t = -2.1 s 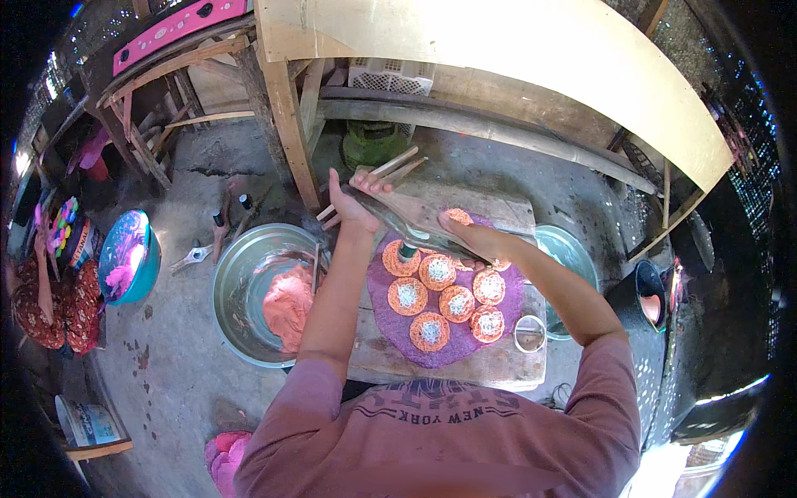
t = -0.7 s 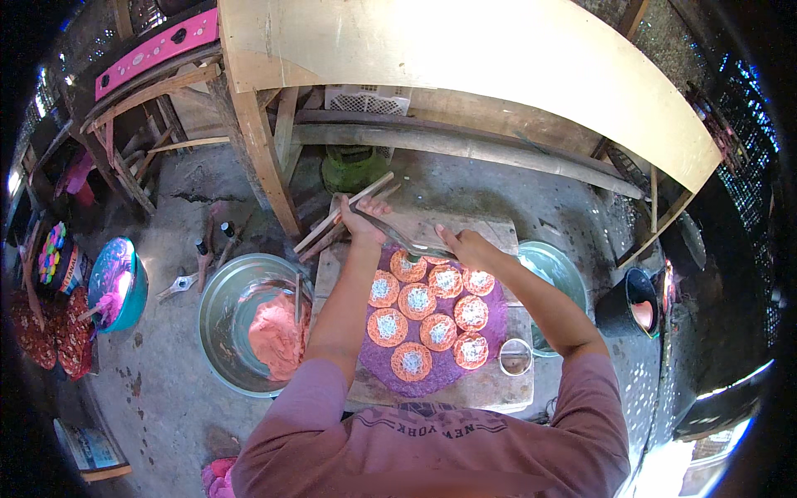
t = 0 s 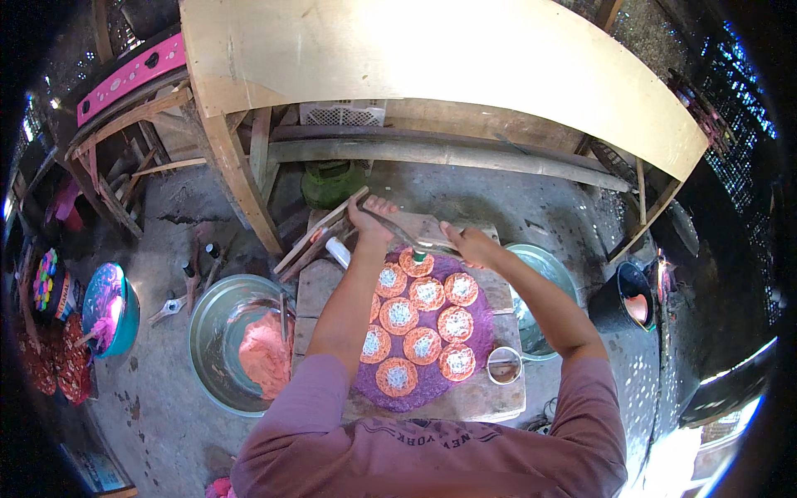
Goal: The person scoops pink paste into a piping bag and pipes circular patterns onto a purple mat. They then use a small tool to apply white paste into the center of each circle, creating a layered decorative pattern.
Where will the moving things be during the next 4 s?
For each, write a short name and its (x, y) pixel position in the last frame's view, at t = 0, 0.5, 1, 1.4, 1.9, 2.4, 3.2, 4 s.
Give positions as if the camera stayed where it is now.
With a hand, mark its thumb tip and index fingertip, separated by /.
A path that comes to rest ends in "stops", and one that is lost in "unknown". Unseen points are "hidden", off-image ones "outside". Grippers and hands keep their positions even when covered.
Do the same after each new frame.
wooden press barrel with green nozzle: (417, 247) (410, 246) (416, 242) (413, 234) (367, 353) (413, 384) (386, 294) (439, 241)
wooden press plunger with white piston: (418, 228) (419, 229) (419, 222) (407, 214) (392, 336) (427, 384) (617, 328) hidden
left hand: (349, 195)/(368, 206) (349, 190)/(366, 205) (343, 187)/(354, 201) (314, 175)/(328, 194) (390, 368)/(384, 339) (438, 370)/(437, 358) (400, 305)/(405, 279) (462, 250)/(464, 231)
right hand: (443, 223)/(464, 260) (442, 229)/(455, 258) (451, 222)/(421, 247) (433, 265)/(426, 245) (425, 365)/(425, 356) (431, 327)/(412, 309) (612, 254)/(599, 249) (496, 317)/(492, 327)

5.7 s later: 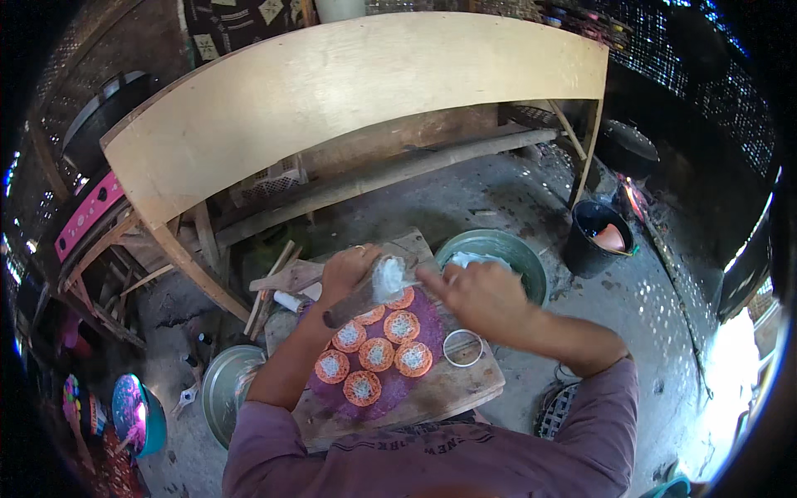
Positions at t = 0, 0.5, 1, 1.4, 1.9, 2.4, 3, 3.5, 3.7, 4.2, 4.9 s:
wooden press barrel with green nozzle: (376, 285) (321, 250) (306, 245) (320, 221) (326, 237) (307, 227) (315, 233) (342, 271) (348, 285) (307, 250) (320, 245)
wooden press plunger with white piston: (293, 279) (293, 279) (293, 279) (293, 279) (293, 279) (293, 279) (293, 279) (293, 279) (293, 279) (293, 279) (386, 317)
wooden-handled spatula with white paste: (417, 278) (319, 213) (334, 268) (324, 206) (327, 224) (364, 279) (359, 277) (371, 261) (380, 265) (379, 255) hidden
left hand: (386, 274)/(377, 254) (326, 242)/(312, 230) (306, 246)/(287, 223) (323, 215)/(312, 215) (334, 239)/(324, 224) (309, 219)/(303, 213) (318, 232)/(301, 215) (337, 245)/(333, 239) (343, 269)/(336, 257) (329, 256)/(318, 242) (319, 249)/(321, 249)
right hand: (457, 295)/(429, 270) (369, 281)/(353, 231) (370, 302)/(357, 272) (368, 273)/(352, 228) (372, 248)/(355, 266) (406, 292)/(392, 298) (396, 302)/(386, 290) (419, 278)/(384, 253) (424, 266)/(390, 249) (442, 271)/(412, 250) (427, 280)/(384, 303)

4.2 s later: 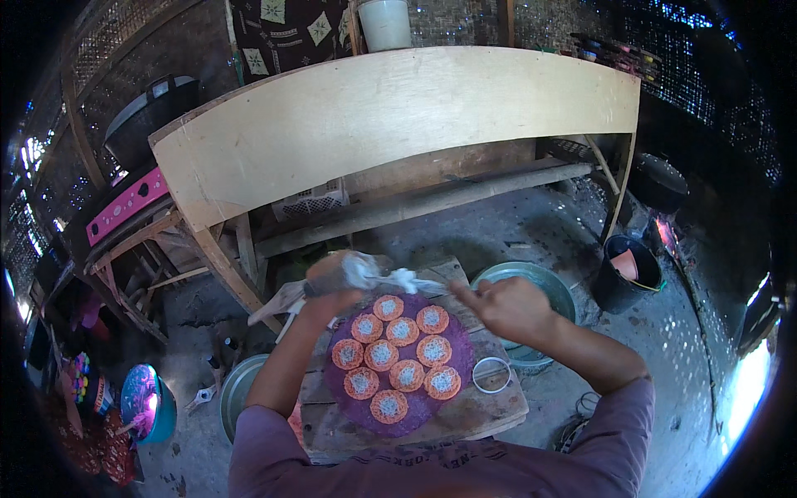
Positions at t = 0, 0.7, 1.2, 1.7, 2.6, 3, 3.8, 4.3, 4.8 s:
wooden press barrel with green nozzle: (346, 274) (360, 270) (377, 356) (398, 388) (428, 252) (428, 252) hidden hidden hidden
wooden press plunger with white piston: (284, 300) (424, 344) (417, 295) (376, 340) (408, 250) (408, 250) hidden hidden hidden
wooden-handled spatula with white paste: (423, 285) hidden hidden hidden hidden hidden hidden hidden (506, 340)
left hand: (372, 282)/(362, 267) (365, 274)/(367, 275) (393, 346)/(390, 326) (403, 399)/(405, 375) (334, 401)/(325, 392) (340, 389)/(335, 386) (332, 392)/(331, 391) (332, 389)/(330, 390) (318, 370)/(316, 372)
right hand: (481, 304)/(455, 283) (465, 312)/(421, 331) (429, 331)/(436, 289) (425, 367)/(408, 358) (464, 312)/(465, 304) (465, 317)/(472, 311) (424, 262)/(430, 263) (442, 288)/(443, 288) (446, 315)/(449, 313)

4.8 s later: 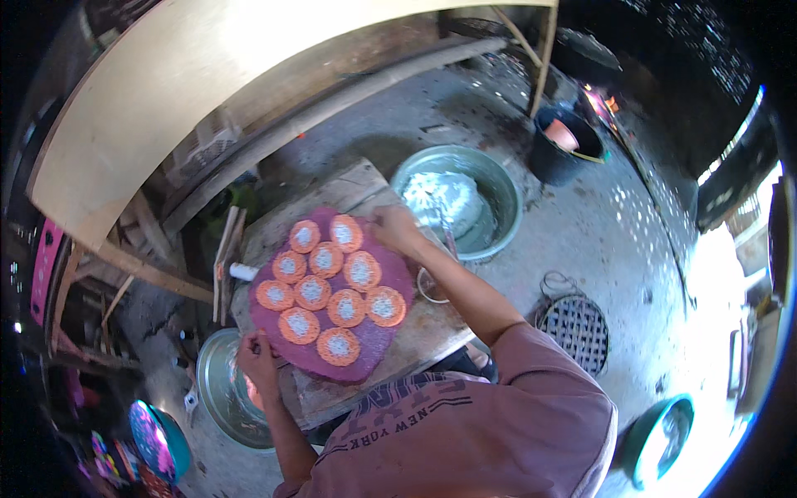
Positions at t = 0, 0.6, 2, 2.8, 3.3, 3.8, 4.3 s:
wooden press barrel with green nozzle: hidden hidden hidden (310, 206) (297, 202) (332, 203) (345, 213)
wooden press plunger with white piston: hidden hidden hidden (299, 204) (306, 199) (319, 188) (324, 204)
purple mat with piped circles: (330, 296) (562, 286) (570, 341) hidden hidden hidden hidden
left hand: (260, 334)/(261, 336) (479, 266)/(474, 264) (399, 223)/(395, 209) (359, 221)/(352, 206) (362, 220)/(357, 212) (347, 214)/(350, 212) (322, 483)/(308, 488)
right hand: (369, 227)/(372, 223) (625, 298)/(624, 292) (609, 308)/(612, 304) (310, 195)/(312, 196) (314, 187)/(317, 185) (369, 192)/(366, 182) (385, 223)/(384, 208)

